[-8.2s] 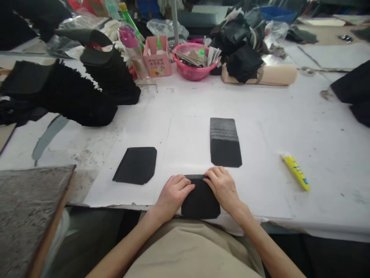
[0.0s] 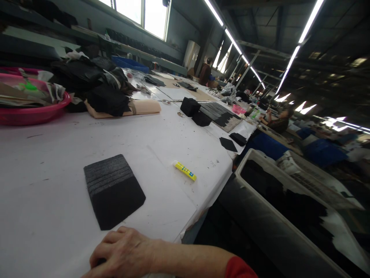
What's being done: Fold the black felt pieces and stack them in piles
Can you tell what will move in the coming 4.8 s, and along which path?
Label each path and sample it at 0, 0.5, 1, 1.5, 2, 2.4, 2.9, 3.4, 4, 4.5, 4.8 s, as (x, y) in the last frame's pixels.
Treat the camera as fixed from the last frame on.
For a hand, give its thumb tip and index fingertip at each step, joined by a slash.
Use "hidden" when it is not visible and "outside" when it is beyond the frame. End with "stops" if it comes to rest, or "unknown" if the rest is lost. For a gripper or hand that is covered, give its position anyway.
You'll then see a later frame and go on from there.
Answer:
black felt piece: (109, 275) outside outside outside outside outside outside outside outside outside outside
right hand: (97, 269)/outside (98, 266)/outside (91, 276)/outside (90, 274)/outside (88, 277)/outside outside (88, 276)/outside (90, 273)/outside (99, 260)/(86, 270) (99, 262)/(87, 270) (105, 255)/(97, 262)

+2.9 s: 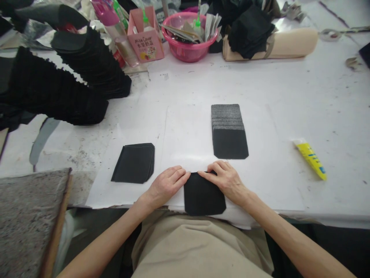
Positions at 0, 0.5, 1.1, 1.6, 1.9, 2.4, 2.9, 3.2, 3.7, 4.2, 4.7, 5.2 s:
left hand: (183, 180)/(191, 175) (184, 181)/(192, 175) (180, 182)/(188, 177) (194, 181)/(201, 174) (192, 181)/(201, 174) (191, 181)/(205, 173) (193, 180)/(208, 172) (197, 179)/(209, 173) (199, 179)/(212, 172) (200, 180)/(214, 173) (194, 182)/(203, 175) (179, 183)/(186, 178)
right hand: (208, 176)/(200, 173) (210, 176)/(202, 173) (215, 174)/(207, 173) (215, 175)/(207, 173) (218, 174)/(212, 173) (223, 173)/(215, 172) (223, 173)/(216, 172) (225, 173)/(216, 172) (227, 176)/(219, 173) (232, 173)/(222, 171) (229, 178)/(219, 174) (219, 175)/(214, 170)

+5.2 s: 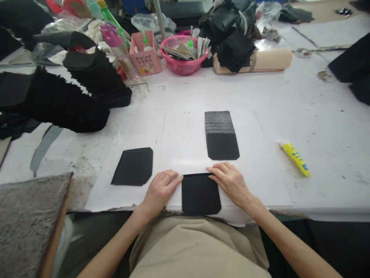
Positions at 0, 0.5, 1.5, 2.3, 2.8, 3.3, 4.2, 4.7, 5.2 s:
black felt piece: (201, 194) (198, 192) (139, 163) (135, 167) (131, 166) stops
black felt piece: (223, 145) (223, 145) (223, 145) (228, 140) (219, 162) (199, 190) stops
left hand: (176, 184)/(182, 179) (183, 179)/(183, 169) (122, 167)/(121, 163) (131, 170)/(130, 163) (188, 174)/(191, 173) (186, 185)/(186, 186) (190, 176)/(192, 174) (189, 177)/(193, 173) (190, 177)/(195, 173)
right hand: (213, 175)/(208, 170) (207, 174)/(208, 176) (222, 165)/(220, 154) (238, 151)/(237, 151) (231, 180)/(228, 178) (204, 195)/(203, 198) (202, 174)/(201, 175) (203, 176)/(198, 173) (203, 176)/(198, 174)

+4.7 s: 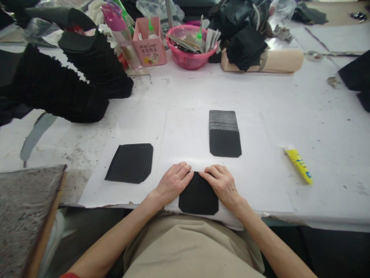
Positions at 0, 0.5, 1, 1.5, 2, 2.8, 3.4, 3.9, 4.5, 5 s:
black felt piece: (198, 193) (199, 194) (199, 193) (199, 192) (200, 192) (201, 193) (200, 193) (198, 194) (197, 200) (130, 161)
left hand: (190, 177)/(194, 174) (191, 177)/(196, 173) (191, 178)/(198, 173) (187, 178)/(193, 174) (183, 180)/(189, 175) (190, 180)/(204, 173) (187, 181)/(199, 172) (178, 182)/(185, 177) (194, 184)/(191, 183) (115, 160)/(116, 159)
right hand: (205, 177)/(199, 174) (205, 177)/(199, 174) (207, 177)/(201, 175) (210, 177)/(205, 175) (214, 177)/(208, 174) (221, 178)/(214, 175) (213, 179)/(207, 173) (208, 174)/(210, 174) (206, 179)/(205, 178) (218, 161)/(218, 151)

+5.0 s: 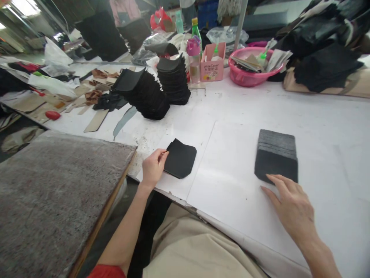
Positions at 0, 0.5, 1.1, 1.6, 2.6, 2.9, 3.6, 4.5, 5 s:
black felt piece: (276, 165) (278, 166) (298, 179) (255, 208) (236, 218) stops
left hand: (170, 154)/(169, 154) (180, 161)/(180, 155) (252, 192)/(257, 179) (238, 179)/(241, 178) (230, 197)/(236, 188) (229, 196)/(234, 192) (230, 196)/(236, 194) (230, 198)/(237, 195) (225, 197)/(232, 194)
right hand: (267, 187)/(268, 176) (274, 182)/(271, 180) (319, 199)/(316, 197) (262, 231)/(257, 229) (246, 199)/(246, 200) (247, 201)/(242, 197) (248, 205)/(240, 197) (248, 205)/(239, 197) (252, 205)/(244, 200)

